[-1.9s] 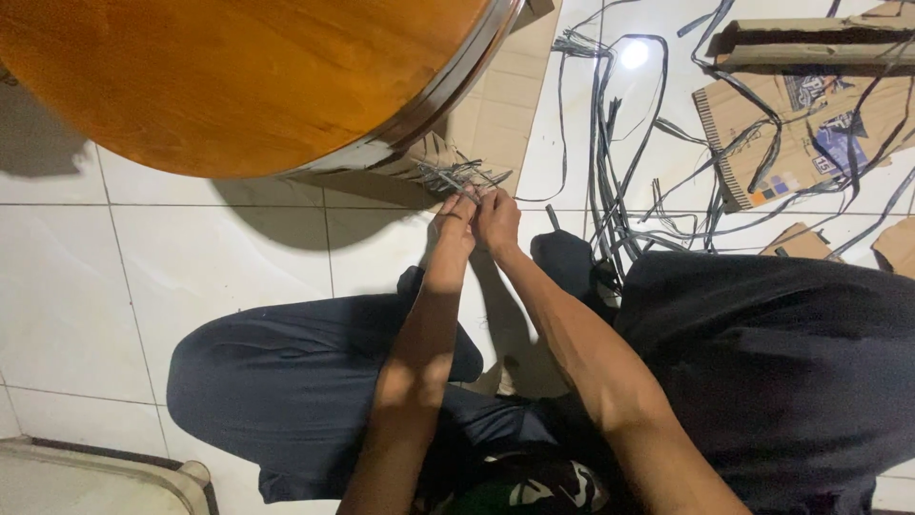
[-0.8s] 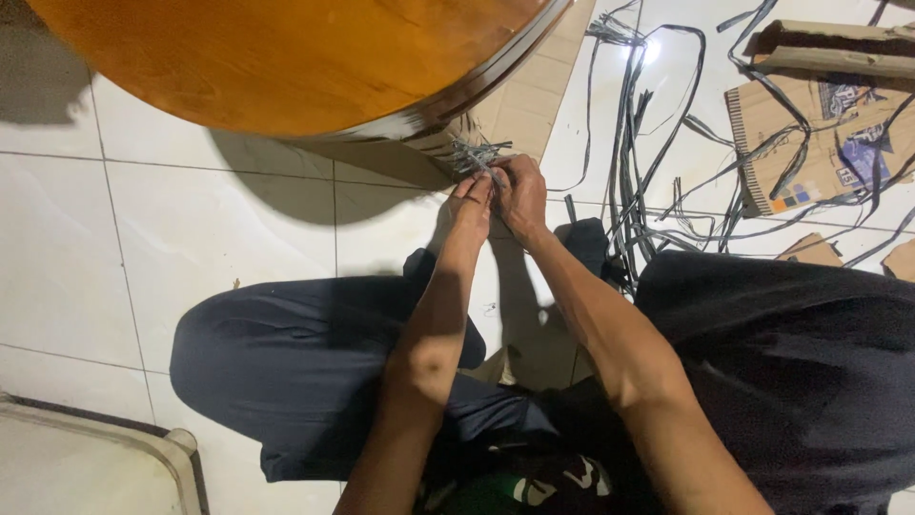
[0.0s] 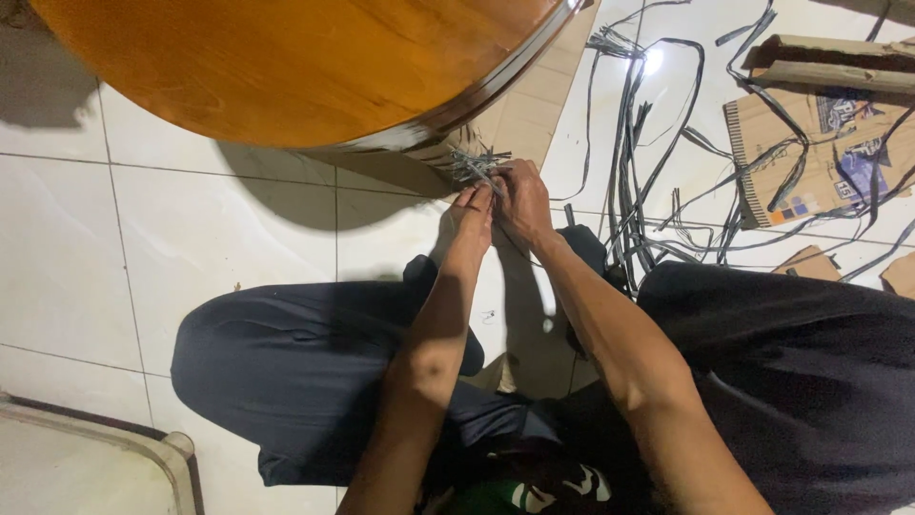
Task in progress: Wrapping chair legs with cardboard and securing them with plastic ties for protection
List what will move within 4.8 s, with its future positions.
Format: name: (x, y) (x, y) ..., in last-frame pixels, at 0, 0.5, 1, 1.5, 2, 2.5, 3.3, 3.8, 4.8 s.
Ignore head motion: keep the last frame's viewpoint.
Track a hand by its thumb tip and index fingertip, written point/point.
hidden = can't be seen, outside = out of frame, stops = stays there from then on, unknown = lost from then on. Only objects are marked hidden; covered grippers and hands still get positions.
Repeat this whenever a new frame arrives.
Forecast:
wooden chair with round seat: (307, 54) (307, 54) (307, 54) (307, 54) (307, 54) (307, 54) (307, 54) outside outside
dark plastic tie: (488, 179) (487, 183) (484, 172) (477, 170) (480, 175) (484, 180) (489, 159) hidden hidden
left hand: (492, 180)/(482, 183) (492, 182)/(485, 183) (476, 175)/(473, 177) (474, 177)/(473, 179) (485, 186)/(479, 183) (486, 187)/(483, 193) (449, 156)/(452, 161) outside outside
right hand: (494, 179)/(493, 175) (492, 181)/(497, 181) (487, 178)/(489, 172) (488, 184)/(485, 175) (496, 190)/(497, 172) (499, 188)/(501, 185) (595, 41)/(600, 42) outside outside

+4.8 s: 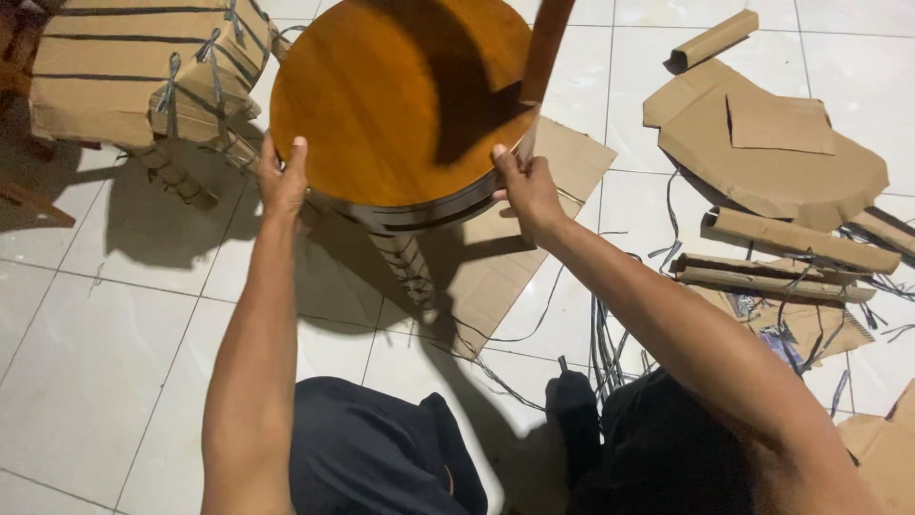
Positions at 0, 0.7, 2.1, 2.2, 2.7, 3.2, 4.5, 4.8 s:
wooden chair with round seat: (403, 107) (409, 107) (417, 81) (412, 81) (423, 90) (424, 97) (466, 95) (470, 95)
left hand: (303, 145)/(273, 128) (361, 182)/(327, 197) (322, 127)/(296, 138) (312, 133)/(296, 147) (325, 147)/(322, 155) (375, 234)/(356, 225) (463, 220)/(459, 201) (460, 220)/(455, 205)
right hand: (496, 140)/(517, 163) (522, 61)/(536, 55) (469, 176)/(475, 138) (487, 167)/(480, 135) (520, 164)/(505, 113) (522, 163)/(501, 108) (493, 133)/(472, 92) (487, 133)/(472, 94)

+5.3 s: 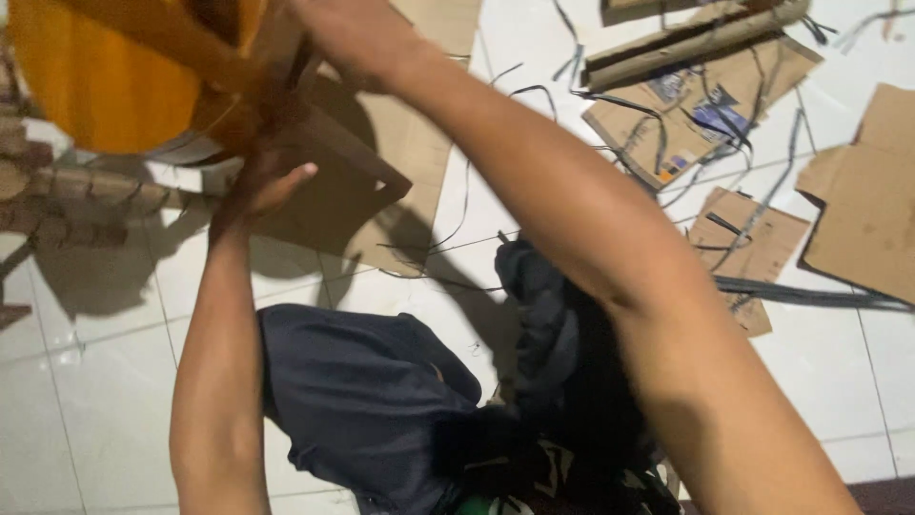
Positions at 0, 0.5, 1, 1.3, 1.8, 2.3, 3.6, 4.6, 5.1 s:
wooden chair with round seat: (157, 64) (154, 91) (154, 91) (121, 132) (197, 121) (212, 94) (183, 142) stops
rolled cardboard sleeve: (643, 6) (708, 27) (737, 37) (704, 80) outside (420, 236) (373, 217) (365, 200) (367, 210)
left hand: (306, 174)/(301, 137) (301, 221)/(299, 183) (331, 285)/(303, 239) (369, 197)/(369, 229) (374, 183)/(384, 213) (380, 198)/(382, 206) (354, 240)/(336, 244) (386, 208)/(385, 203) (387, 195)/(382, 190)

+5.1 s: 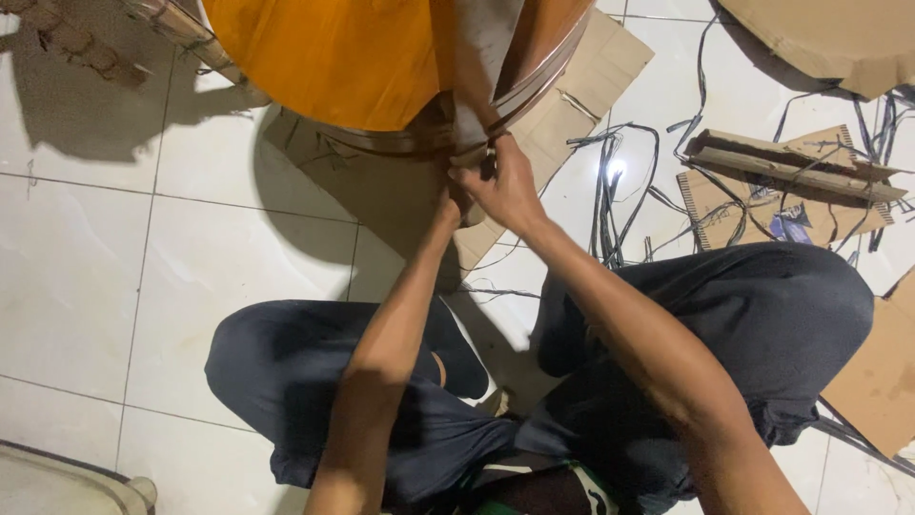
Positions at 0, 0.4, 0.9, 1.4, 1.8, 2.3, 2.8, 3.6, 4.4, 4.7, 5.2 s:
rolled cardboard sleeve: (473, 179) (474, 180) (472, 185) (474, 182) (455, 170) (457, 176) (459, 170) (460, 173) (459, 181) stops
left hand: (480, 169)/(469, 159) (504, 181)/(462, 153) (496, 184)/(475, 175) (487, 166)/(467, 171) (474, 144)/(455, 158) (475, 150)/(448, 162) (473, 139)/(451, 161) (470, 140)/(455, 164) (468, 157)/(447, 176) stops
right hand: (452, 172)/(477, 137) (466, 168)/(474, 127) (460, 172)/(474, 149) (472, 175)/(489, 152) (722, 354)/(742, 316) (690, 386)/(745, 351) (704, 421)/(747, 375) (734, 368)/(722, 362) (720, 350)/(707, 350) (722, 350)/(710, 327) (734, 340)/(753, 277)

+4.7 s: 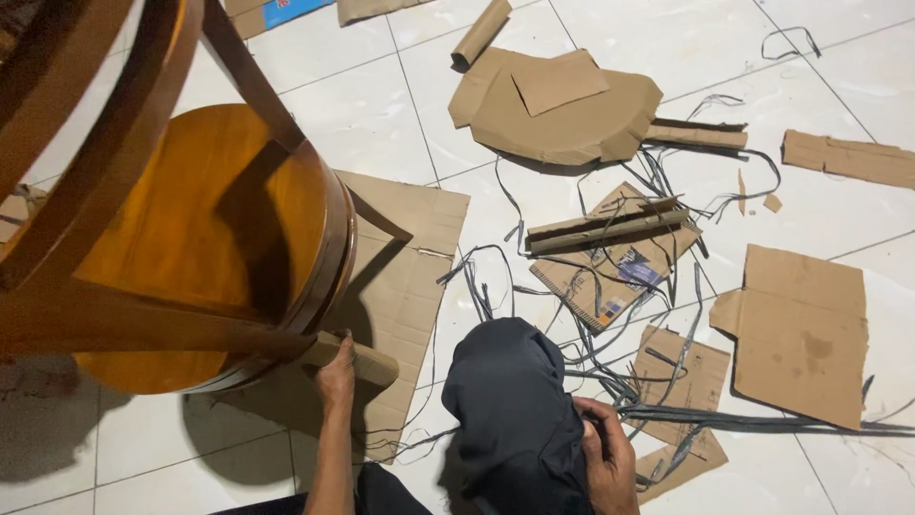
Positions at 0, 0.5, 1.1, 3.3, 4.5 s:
right hand: (585, 425)/(574, 405) (519, 434)/(526, 368) (430, 449)/(433, 379) unknown

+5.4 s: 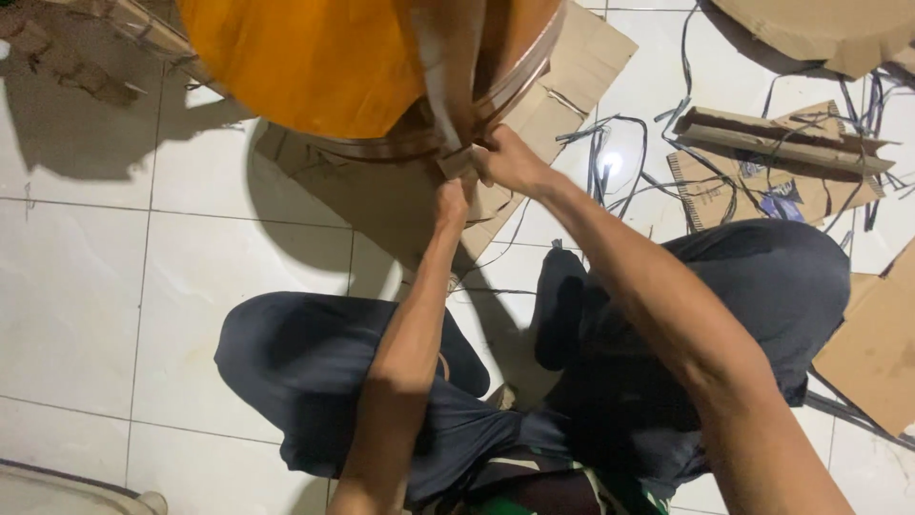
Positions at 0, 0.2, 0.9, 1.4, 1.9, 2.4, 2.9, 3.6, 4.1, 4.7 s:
dark plastic tie: (483, 154) (471, 152) (454, 164) (470, 171) (461, 185) (454, 204) (451, 196) (461, 183) (458, 185) (455, 170)
left hand: (463, 175)/(462, 187) (453, 169)/(455, 160) (438, 165)/(426, 164) (439, 185)/(435, 181) (447, 210)/(442, 210) (460, 211)/(456, 211) (427, 195)/(418, 182) (463, 184)/(459, 202) (453, 183)/(459, 190) (400, 168)/(408, 160)
right hand: (465, 155)/(461, 167) (445, 173)/(449, 150) (443, 172)/(462, 156) (491, 190)/(473, 176) (476, 185)/(466, 179) (458, 205)/(448, 199) (457, 196)/(455, 197) (470, 188)/(467, 190) (464, 191)/(459, 195) (510, 162)/(506, 168)

